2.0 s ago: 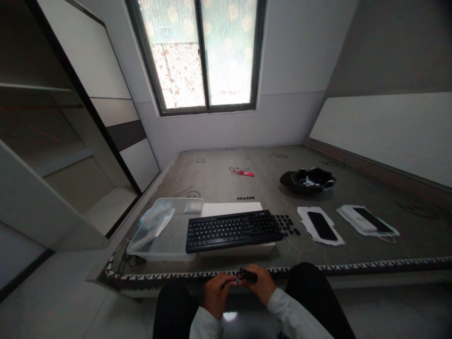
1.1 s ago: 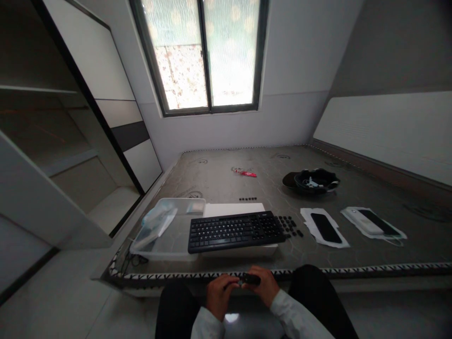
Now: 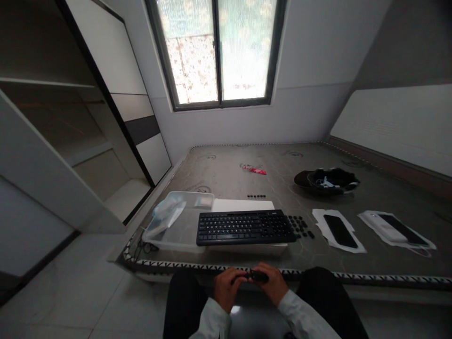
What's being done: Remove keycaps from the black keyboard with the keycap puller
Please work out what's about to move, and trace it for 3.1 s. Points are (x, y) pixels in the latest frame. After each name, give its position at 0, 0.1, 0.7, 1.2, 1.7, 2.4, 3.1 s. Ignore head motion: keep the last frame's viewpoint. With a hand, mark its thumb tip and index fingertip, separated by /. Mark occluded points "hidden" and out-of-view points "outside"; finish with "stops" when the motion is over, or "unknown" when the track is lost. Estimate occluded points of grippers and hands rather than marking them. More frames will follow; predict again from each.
black keycap puller tool: (256, 276) (257, 276) (257, 273) (258, 269) stops
left hand: (246, 277)/(247, 276) (246, 277)/(247, 275) (246, 275)/(248, 271) (244, 271)/(247, 267) (242, 264)/(247, 260) stops
right hand: (249, 278)/(250, 275) (249, 277)/(250, 276) (249, 275)/(250, 274) (250, 272)/(251, 270) (249, 267)/(250, 266) (255, 265)/(252, 263) (256, 266)/(252, 264)

